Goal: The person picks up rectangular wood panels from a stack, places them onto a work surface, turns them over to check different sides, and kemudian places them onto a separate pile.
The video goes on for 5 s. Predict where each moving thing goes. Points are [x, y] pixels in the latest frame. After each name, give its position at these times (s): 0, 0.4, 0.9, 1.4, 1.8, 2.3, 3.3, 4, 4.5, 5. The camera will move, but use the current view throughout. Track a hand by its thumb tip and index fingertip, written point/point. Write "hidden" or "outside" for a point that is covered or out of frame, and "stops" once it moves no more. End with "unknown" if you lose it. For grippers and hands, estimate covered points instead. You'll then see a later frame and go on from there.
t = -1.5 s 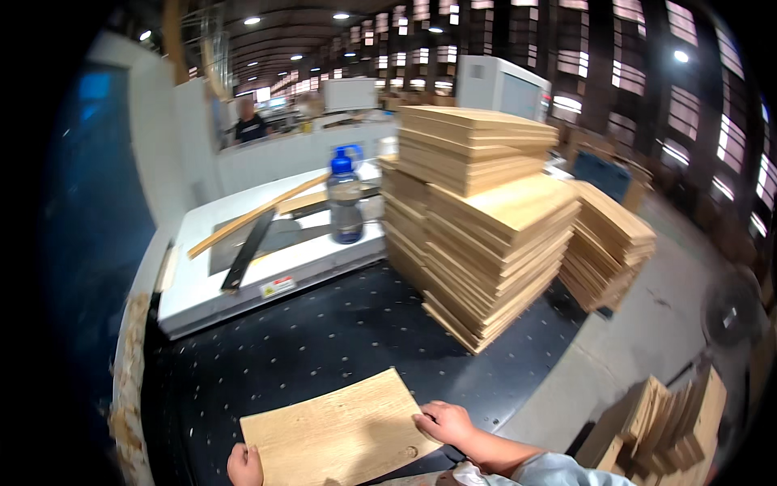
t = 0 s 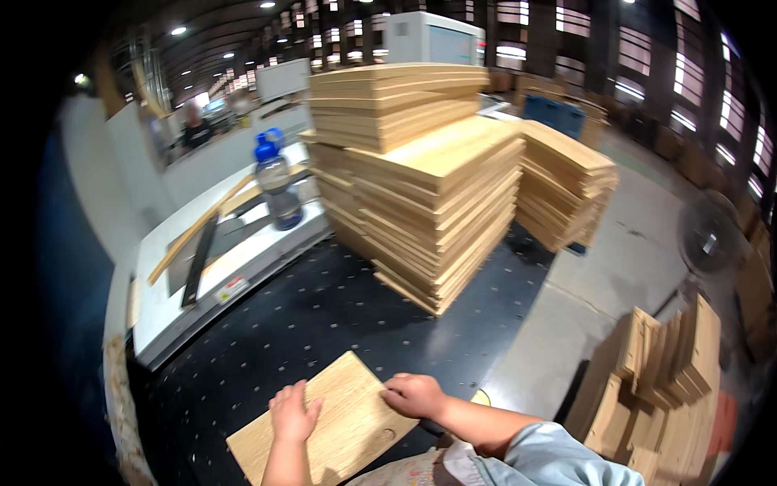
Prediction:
plain light oak panel: [398, 70] [398, 70] [398, 70] [398, 70] [398, 70] [393, 75] [349, 88] [283, 276] [288, 404] [296, 432]
left hand: [321, 403]/[302, 384] [323, 402]/[305, 384] [323, 399]/[306, 384] [323, 399]/[307, 383] [324, 401]/[308, 383] [325, 401]/[310, 383] [321, 398]/[309, 383] [234, 389]/[250, 329] outside/[242, 450] outside/[229, 467]
right hand: [384, 393]/[389, 391] [365, 380]/[375, 376] [366, 379]/[377, 377] [370, 377]/[375, 372] [338, 295]/[336, 276] [355, 99]/[391, 63] [338, 100]/[325, 83] [302, 393]/[263, 387] [373, 345]/[370, 321] [385, 390]/[371, 365]

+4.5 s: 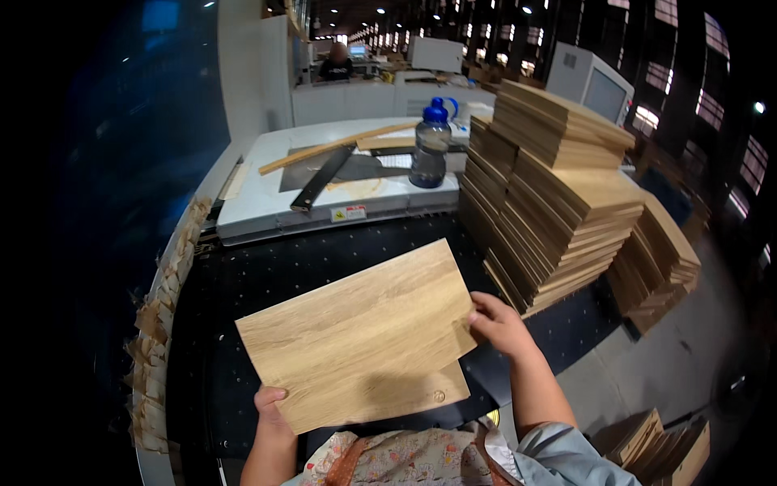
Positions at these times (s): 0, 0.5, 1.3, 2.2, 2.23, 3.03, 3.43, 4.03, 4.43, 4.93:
plain light oak panel: [358, 330] [361, 357] [383, 359] [393, 328] [393, 327] [384, 353] [384, 346] [368, 336] [371, 329] [379, 293]
left hand: [283, 393]/[294, 349] [256, 398]/[270, 358] [279, 367]/[301, 346] [262, 326]/[285, 319] [261, 326]/[282, 318] [242, 351]/[240, 326] [230, 355]/[211, 337] [212, 342]/[229, 315] [231, 336]/[253, 304] [292, 310]/[260, 276]
right hand: [472, 314]/[476, 294] [468, 354]/[465, 329] [498, 352]/[493, 331] [518, 326]/[485, 293] [518, 325]/[483, 293] [479, 339]/[481, 317] [480, 310]/[496, 278] [485, 312]/[489, 291] [506, 306]/[520, 284] [500, 290]/[524, 266]

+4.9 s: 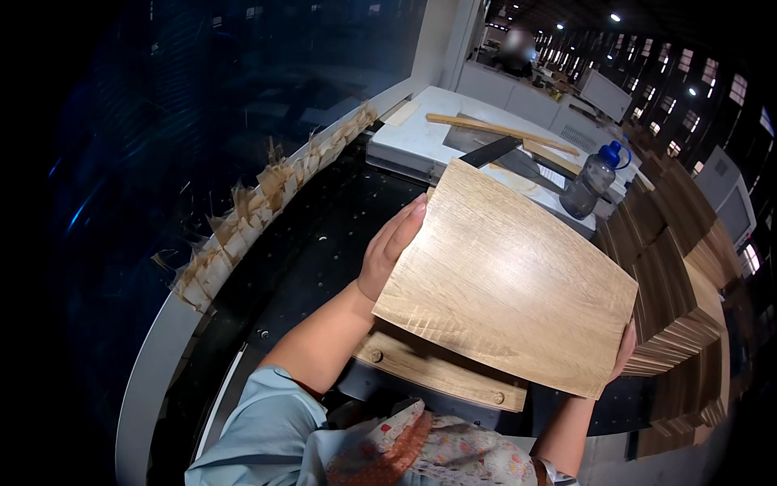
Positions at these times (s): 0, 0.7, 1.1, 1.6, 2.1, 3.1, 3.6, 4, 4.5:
plain light oak panel: [510, 279] [520, 316] [531, 306] [531, 340] [544, 324] [466, 235] [416, 203] [413, 196] [395, 183]
wood panel with drilled hinge holes: [488, 221] [488, 221] [488, 221] [480, 226] [482, 230] [451, 354] stops
left hand: [434, 250]/[424, 204] [412, 285]/[425, 283] [439, 281]/[450, 289] [420, 236]/[424, 219] [436, 242]/[440, 238] [347, 391]/[355, 385] [467, 274]/[478, 249] [464, 261]/[470, 257] [434, 236]/[443, 231]
right hand: [602, 334]/[630, 324] [607, 336]/[592, 338] [553, 367]/[538, 338] [552, 414]/[554, 391] [561, 409]/[561, 389] [481, 252]/[480, 249] [570, 335]/[572, 330] [561, 400]/[574, 390] [560, 403]/[572, 392]

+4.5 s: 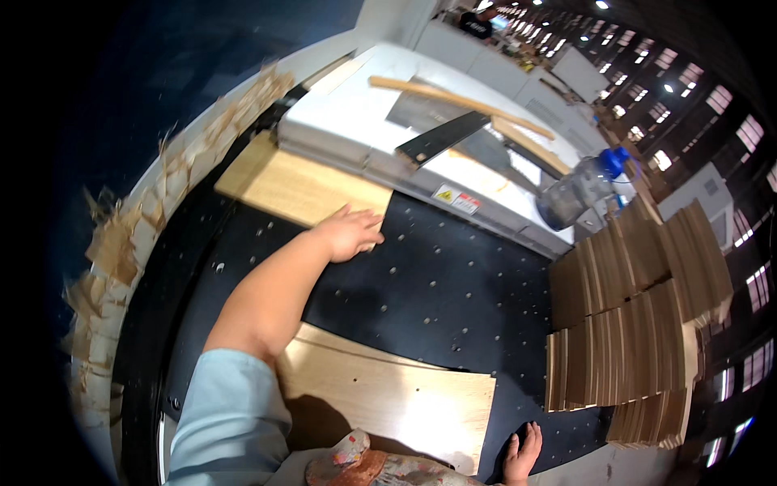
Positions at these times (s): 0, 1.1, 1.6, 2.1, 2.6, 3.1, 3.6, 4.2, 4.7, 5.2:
wood panel with drilled hinge holes: [370, 350] [370, 350] [370, 350] [370, 350] [370, 350] [370, 350] [402, 357] [449, 378] [486, 414] [465, 407]
plain light oak panel: [306, 190] [321, 188] [336, 195] [315, 192] [355, 220] hidden hidden hidden hidden hidden
wood panel with drilled hinge holes: [391, 401] [391, 401] [391, 401] [391, 401] [391, 401] [380, 386] [364, 389] [409, 415] [438, 438] [458, 425]
left hand: [366, 248]/[378, 240] [311, 218]/[324, 205] [315, 212]/[322, 205] [319, 224]/[333, 203] [398, 397]/[430, 369] [402, 416]/[420, 378] [262, 368]/[249, 326] [339, 396]/[331, 356] [384, 425]/[386, 388] [392, 382]/[390, 358]

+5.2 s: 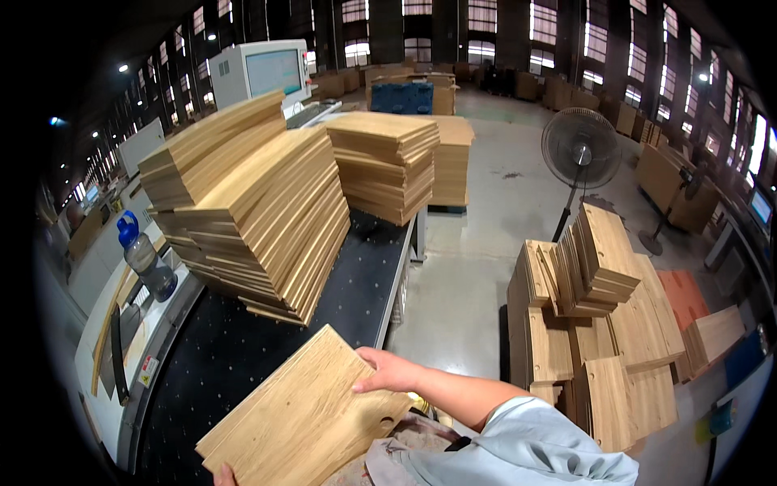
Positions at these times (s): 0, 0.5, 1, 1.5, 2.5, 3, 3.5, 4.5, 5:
wood panel with drilled hinge holes: [271, 414] [259, 432] [274, 440] [272, 444] [270, 443] hidden hidden [606, 256] [610, 251]
wood panel with drilled hinge holes: [303, 416] [273, 446] [288, 451] [294, 449] [286, 451] [354, 403] [528, 306] [612, 237] [615, 231]
left hand: [225, 470]/[226, 460] outside outside outside outside/[227, 485] [254, 430]/[261, 424] [389, 304]/[387, 299] [366, 421]/[367, 407] [368, 417]/[370, 404]
right hand: [352, 391]/[342, 363] [330, 416]/[307, 377] [338, 420]/[321, 388] [348, 415]/[331, 389] [343, 417]/[326, 385] [445, 409]/[422, 378] [567, 366]/[557, 354] [616, 270]/[602, 284] [623, 265]/[614, 276]

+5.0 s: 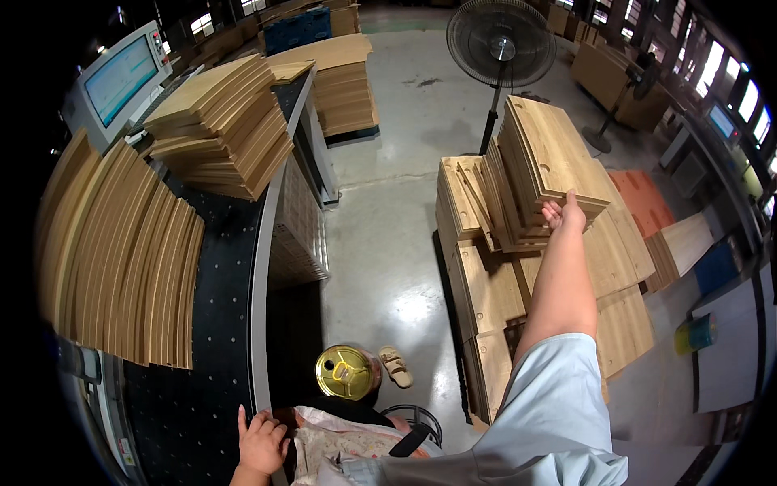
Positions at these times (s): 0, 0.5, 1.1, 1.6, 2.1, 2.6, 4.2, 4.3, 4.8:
wood panel with drilled hinge holes: [559, 149] [544, 159] [544, 159] [544, 159] [544, 159] [544, 159] hidden hidden hidden
plain light oak panel: [61, 200] [61, 200] [61, 200] [54, 201] hidden [194, 481] [211, 467] [211, 466] [219, 475]
left hand: [288, 443]/[284, 430] [292, 454]/[282, 436] [272, 467]/[259, 455] [269, 461]/[267, 444] [198, 467]/[189, 446] outside unknown
right hand: [573, 188]/[561, 200] [321, 364]/[318, 367] unknown

